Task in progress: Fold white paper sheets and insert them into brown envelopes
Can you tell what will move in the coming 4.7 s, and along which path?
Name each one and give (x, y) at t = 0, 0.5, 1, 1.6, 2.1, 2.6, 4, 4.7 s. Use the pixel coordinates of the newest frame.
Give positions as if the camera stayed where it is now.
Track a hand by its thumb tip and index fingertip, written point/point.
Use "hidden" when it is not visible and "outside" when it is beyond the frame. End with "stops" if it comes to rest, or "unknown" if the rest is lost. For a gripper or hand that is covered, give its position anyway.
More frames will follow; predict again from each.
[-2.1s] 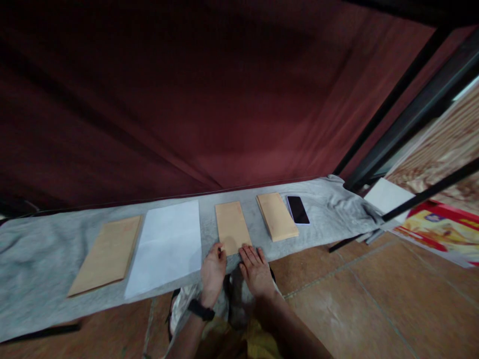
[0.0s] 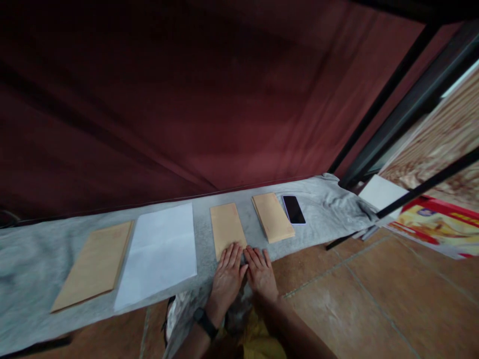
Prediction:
left hand: (243, 266)/(243, 248) (235, 273)/(232, 254) (235, 274)/(234, 256) (233, 274)/(233, 256) (232, 275)/(233, 256) (235, 274)/(232, 254) (217, 252)/(216, 257) (215, 257)/(215, 263)

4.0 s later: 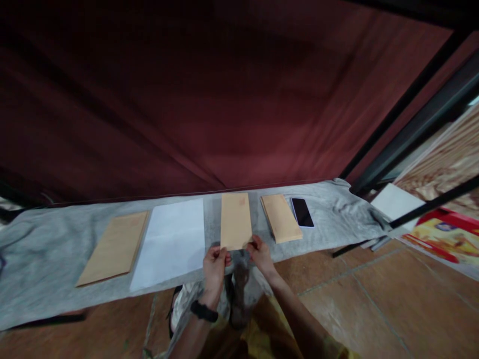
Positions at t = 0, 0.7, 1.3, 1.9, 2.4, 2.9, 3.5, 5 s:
left hand: (227, 246)/(225, 251) (223, 250)/(223, 257) (240, 269)/(239, 253) (235, 271)/(230, 254) (240, 269)/(243, 252) (234, 270)/(236, 253) (238, 268)/(242, 251) (235, 266)/(239, 249)
right hand: (249, 245)/(246, 241) (245, 263)/(238, 251) (248, 267)/(240, 251) (249, 262)/(246, 248) (248, 262)/(246, 249) (247, 264)/(245, 250) (246, 262)/(244, 249) (246, 264)/(241, 249)

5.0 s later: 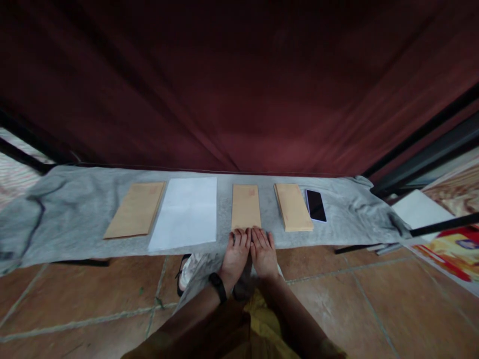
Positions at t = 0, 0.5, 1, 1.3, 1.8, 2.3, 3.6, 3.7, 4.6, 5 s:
brown envelope: (246, 207) (246, 207) (246, 209) (246, 208) (247, 207) (246, 205) (252, 204) (252, 204) (255, 206) (257, 208)
left hand: (243, 245)/(248, 230) (241, 246)/(248, 231) (242, 247)/(234, 231) (242, 244)/(235, 231) (236, 229)/(235, 221) (245, 228)/(238, 224) (253, 235)/(250, 230) (255, 236)/(250, 231) (257, 238)/(254, 237) (257, 239)/(255, 237)
right hand: (253, 245)/(250, 231) (253, 245)/(251, 231) (257, 244)/(257, 230) (257, 244)/(257, 230) (260, 231)/(261, 227) (262, 224)/(265, 227) (261, 233)/(262, 238) (261, 233)/(262, 238) (263, 235)/(263, 238) (273, 234)/(273, 239)

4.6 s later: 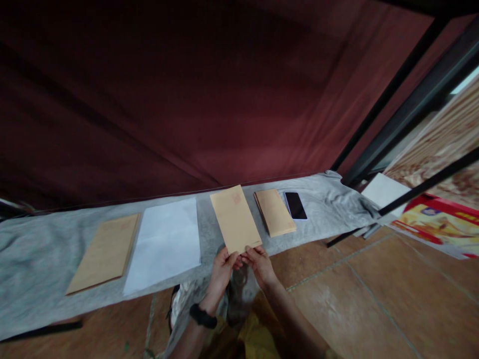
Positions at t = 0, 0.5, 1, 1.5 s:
brown envelope: (235, 219) (238, 221) (248, 206) (218, 226)
left hand: (241, 252)/(239, 251) (241, 254)/(241, 251) (235, 243)/(233, 248) (242, 253)/(242, 250)
right hand: (247, 248)/(248, 251) (256, 244)/(258, 249) (255, 239)/(254, 239) (245, 256)/(240, 245)

